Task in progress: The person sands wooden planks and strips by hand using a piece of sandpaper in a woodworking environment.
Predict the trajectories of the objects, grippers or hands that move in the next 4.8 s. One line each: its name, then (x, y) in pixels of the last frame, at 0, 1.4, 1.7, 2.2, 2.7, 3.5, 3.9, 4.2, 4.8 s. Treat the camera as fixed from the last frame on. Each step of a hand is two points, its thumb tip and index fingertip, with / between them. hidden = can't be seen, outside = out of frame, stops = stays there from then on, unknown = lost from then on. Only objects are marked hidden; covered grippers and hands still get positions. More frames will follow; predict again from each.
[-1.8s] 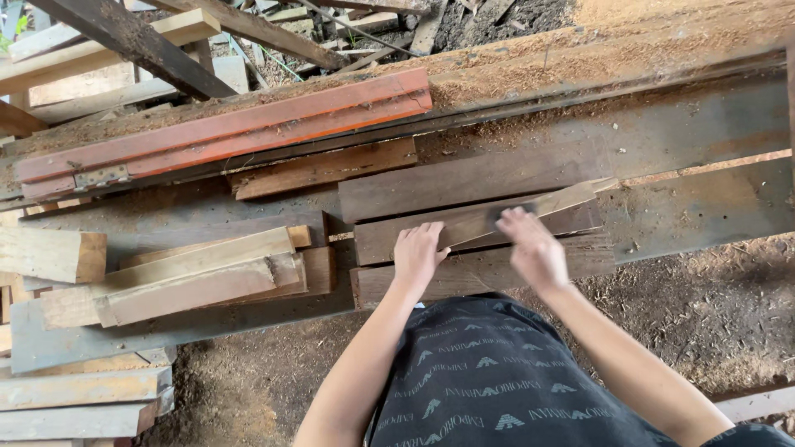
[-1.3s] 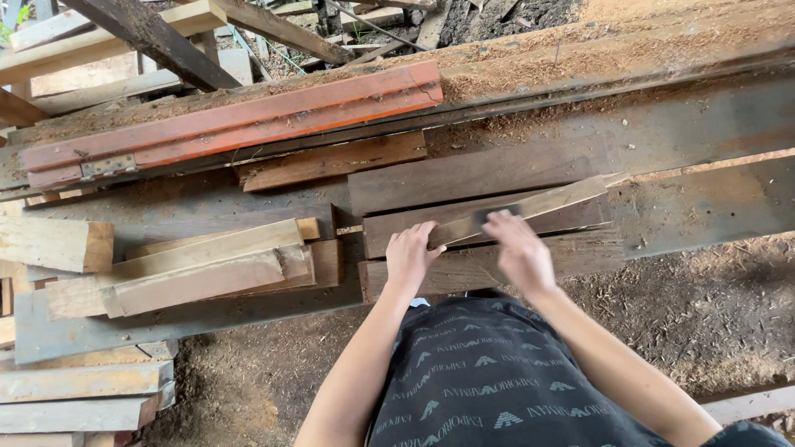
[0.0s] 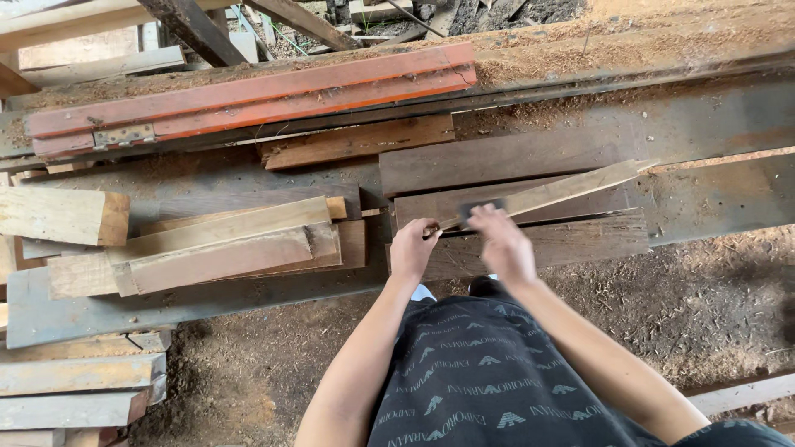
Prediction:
light wooden plank with notched ends: (542, 197) (546, 205) (547, 205) (548, 210) (546, 208) (548, 199) (545, 193) (544, 191) (555, 187)
dark piece of sandpaper: (482, 212) (534, 202) (534, 205) (535, 208) (534, 205) (531, 196) (516, 195) (471, 215) (545, 182)
left hand: (438, 233)/(435, 223) (446, 242)/(444, 233) (446, 244)/(445, 235) (448, 248)/(446, 239) (449, 245)/(446, 238) (448, 236)/(444, 228) (445, 226)/(442, 220) (445, 225)/(440, 216) (473, 225)/(460, 192)
right hand: (496, 225)/(479, 215) (529, 218)/(523, 202) (528, 219)/(520, 203) (530, 223)/(522, 206) (531, 222)/(522, 204) (528, 216)/(516, 200) (511, 213)/(495, 199) (492, 227)/(469, 213) (538, 199)/(523, 186)

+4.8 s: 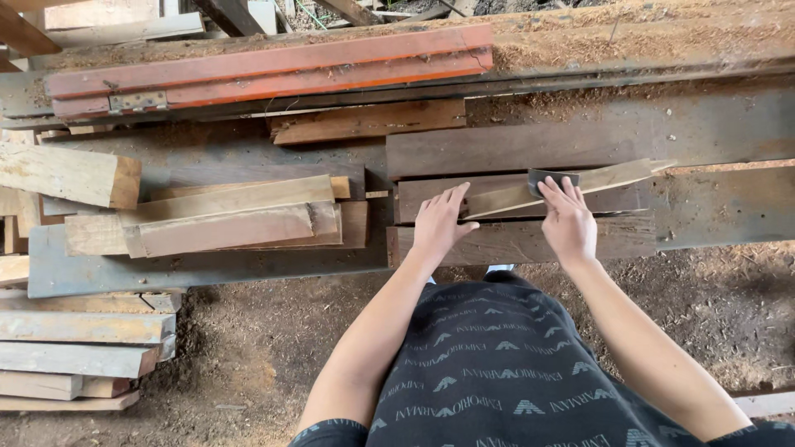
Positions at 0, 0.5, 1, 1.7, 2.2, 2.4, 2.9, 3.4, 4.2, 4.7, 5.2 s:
light wooden plank with notched ends: (563, 189) (564, 192) (550, 194) (535, 200) (534, 201) (534, 202) (531, 204) (525, 202) (534, 196) stops
dark piece of sandpaper: (553, 183) (613, 174) (689, 214) (600, 169) (586, 193) (588, 199) (598, 188) (559, 190) (498, 192) (450, 210) (453, 221)
left hand: (474, 223)/(464, 187) (478, 219)/(474, 195) (522, 214)/(519, 185) (499, 230)/(508, 180) (502, 229)/(513, 182) (501, 229)/(510, 182) (499, 233)/(504, 181) (454, 241)/(445, 192) (432, 235)/(424, 189) (425, 236)/(417, 193) (435, 241)/(423, 190)
right hand: (544, 200)/(529, 186) (616, 197)/(596, 178) (692, 223)/(697, 212) (604, 194)/(593, 174) (602, 212)/(583, 190) (592, 220)/(570, 202) (596, 210)/(577, 191) (565, 213)/(544, 195) (499, 216)/(482, 195) (466, 226)/(442, 210) (476, 237)/(451, 225)

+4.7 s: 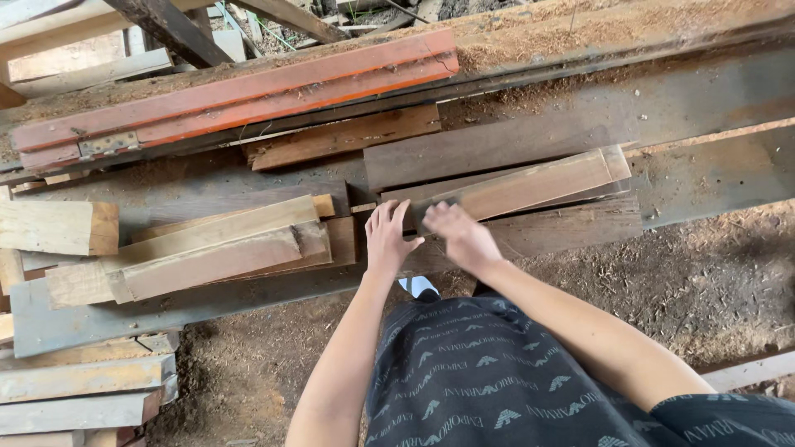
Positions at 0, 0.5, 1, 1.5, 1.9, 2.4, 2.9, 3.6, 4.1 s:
light wooden plank with notched ends: (514, 191) (518, 193) (523, 192) (525, 192) (518, 194) (514, 204) (514, 200) (515, 202) (465, 198)
dark piece of sandpaper: (441, 214) (445, 224) (473, 212) (482, 218) (484, 219) (511, 217) (540, 204) (698, 173) (660, 201)
left hand: (419, 242)/(406, 201) (429, 245)/(412, 197) (442, 235)/(443, 191) (446, 234)/(444, 193) (459, 224)/(458, 184) (474, 238)/(462, 190) (482, 232)/(481, 188) (523, 223)/(520, 173) (465, 222)/(460, 178)
right hand: (458, 228)/(433, 215) (469, 237)/(443, 229) (492, 225)/(466, 213) (499, 233)/(474, 220) (509, 227)/(486, 212) (540, 229)/(515, 212) (562, 221)/(538, 210) (700, 199)/(694, 175) (660, 209)/(657, 198)

